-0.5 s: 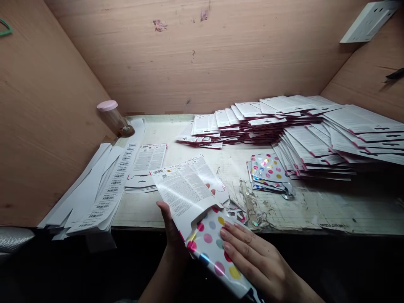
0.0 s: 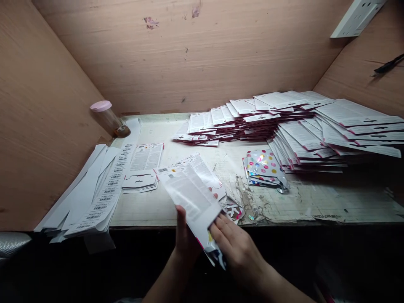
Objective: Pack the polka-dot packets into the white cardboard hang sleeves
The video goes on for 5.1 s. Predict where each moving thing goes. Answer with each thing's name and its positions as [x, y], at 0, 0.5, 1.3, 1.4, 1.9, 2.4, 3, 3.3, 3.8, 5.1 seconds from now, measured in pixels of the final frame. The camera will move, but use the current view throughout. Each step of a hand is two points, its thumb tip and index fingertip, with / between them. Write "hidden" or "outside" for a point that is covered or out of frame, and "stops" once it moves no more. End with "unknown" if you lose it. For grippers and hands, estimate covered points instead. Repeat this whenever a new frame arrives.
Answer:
white cardboard hang sleeve: [193, 205] [212, 215] [208, 194] [207, 195] [206, 194] [207, 194] [207, 195] [209, 194] [206, 188] [221, 115]
white cardboard hang sleeve: [203, 173] [203, 173] [203, 173] [203, 173] [203, 173] [203, 173] [203, 173] [203, 173] [203, 173] [185, 166]
left hand: [176, 204]/[207, 190] [202, 193]/[203, 190] [214, 232]/[211, 210] [214, 230]/[211, 210] [214, 231]/[211, 210] [214, 231]/[211, 209] [214, 231]/[210, 206] [214, 233]/[211, 211] [202, 209]/[194, 203] [187, 188]/[177, 183]
right hand: [218, 236]/[206, 223] [201, 238]/[198, 232] [224, 203]/[222, 207] [225, 203]/[223, 206] [224, 202]/[223, 207] [223, 202]/[223, 207] [223, 201]/[223, 205] [230, 237]/[230, 243] [221, 209]/[217, 204] [212, 183]/[210, 174]

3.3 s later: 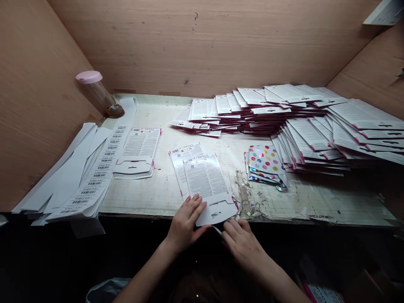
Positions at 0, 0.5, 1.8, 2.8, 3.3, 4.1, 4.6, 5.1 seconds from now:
white cardboard hang sleeve: [208, 187] [205, 180] [227, 103] stops
white cardboard hang sleeve: [186, 155] [186, 155] [185, 156] [185, 176] [194, 168] [198, 172] [193, 171] [217, 214]
polka-dot foil packet: [264, 159] [264, 159] [264, 159] [265, 168] [218, 223] [219, 217] [221, 222] hidden
left hand: [209, 225]/[208, 204] [199, 201]/[190, 194] [185, 179]/[174, 172] [182, 190]/[172, 182] [191, 191]/[180, 181] [195, 210]/[186, 189] [204, 222]/[207, 203] [205, 219]/[227, 210]
right hand: [226, 230]/[225, 236] [218, 202]/[214, 197] [213, 176]/[212, 166] [255, 194]/[253, 173] [229, 244]/[213, 229] [222, 226]/[208, 212] [215, 221]/[210, 203] unknown

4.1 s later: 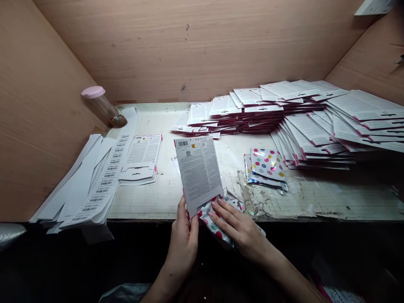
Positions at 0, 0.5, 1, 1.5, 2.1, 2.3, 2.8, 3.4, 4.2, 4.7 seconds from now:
white cardboard hang sleeve: [199, 175] [193, 174] [218, 216] [212, 214] [208, 198] [208, 198] [207, 198] [207, 198] [210, 197] [206, 189]
left hand: [197, 213]/[188, 192] [205, 224]/[208, 205] [205, 221]/[228, 211] [199, 189]/[200, 186] [218, 227]/[214, 210] [223, 243]/[215, 217] [218, 236]/[215, 216] [218, 238]/[214, 216] [218, 242]/[212, 215] [202, 217]/[201, 216]
right hand: [225, 227]/[210, 214] [217, 222]/[210, 205] unknown

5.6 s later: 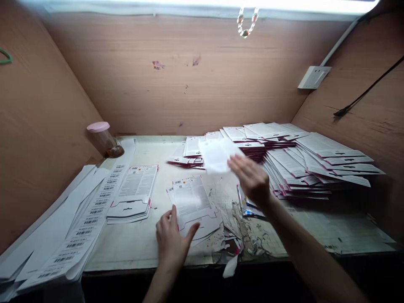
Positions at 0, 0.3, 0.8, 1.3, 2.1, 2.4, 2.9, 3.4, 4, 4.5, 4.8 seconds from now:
white cardboard hang sleeve: [220, 155] [240, 136] hidden hidden hidden hidden hidden hidden hidden hidden hidden
white cardboard hang sleeve: [193, 205] [192, 198] [207, 216] [234, 245] [246, 260] [230, 256] [235, 260] [232, 258] [209, 239] [202, 237] [202, 237]
polka-dot foil packet: [259, 194] [259, 194] [259, 194] [259, 194] [268, 231] [281, 243] outside hidden hidden hidden hidden
left hand: [193, 223]/[173, 206] [185, 213]/[176, 209] [200, 256]/[188, 235] [208, 268]/[193, 213] [166, 238]/[188, 209] [159, 234]/[188, 209] [172, 229]/[211, 218] [192, 220]/[192, 216] [219, 300]/[211, 245] outside/[210, 245] outside/[210, 244]
right hand: [237, 171]/[227, 163] [235, 155]/[232, 147] [227, 237]/[212, 236] [246, 233]/[234, 240] [274, 260]/[263, 229] [306, 277]/[287, 251] outside/[233, 301] outside/[205, 300] [223, 250]/[221, 252] stops

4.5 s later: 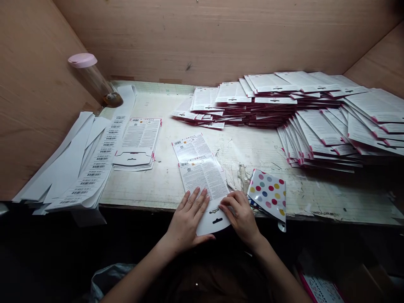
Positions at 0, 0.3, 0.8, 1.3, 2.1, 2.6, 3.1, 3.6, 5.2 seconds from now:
white cardboard hang sleeve: [205, 192] [204, 192] [208, 192] [206, 184] [285, 72] hidden hidden hidden hidden
white cardboard hang sleeve: [191, 147] [191, 147] [191, 147] [191, 147] [196, 158] [203, 156] [188, 170] [201, 198] [224, 206]
left hand: [215, 239]/[210, 198] [215, 239]/[211, 197] [208, 236]/[213, 212] [199, 208]/[188, 206] [200, 172]/[178, 160] [191, 169]/[182, 167] [194, 204]/[184, 193] unknown
right hand: [223, 203]/[221, 205] [222, 201]/[221, 205] [233, 240]/[225, 239] [221, 209]/[215, 203] [294, 87]/[285, 81] [221, 182]/[212, 180] [225, 200]/[217, 197] [259, 228]/[232, 220] unknown

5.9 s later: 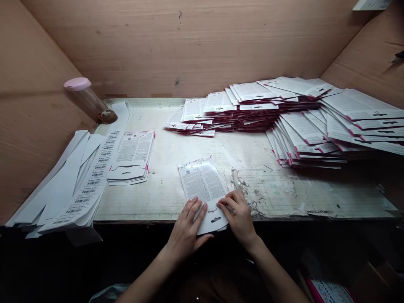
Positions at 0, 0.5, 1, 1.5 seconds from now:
left hand: [212, 235]/[209, 205] [212, 234]/[208, 205] [198, 213]/[195, 210] [189, 218]/[195, 222]
right hand: [221, 202]/[219, 206] [219, 217]/[218, 221] [218, 206]/[215, 206] [212, 213]/[213, 215]

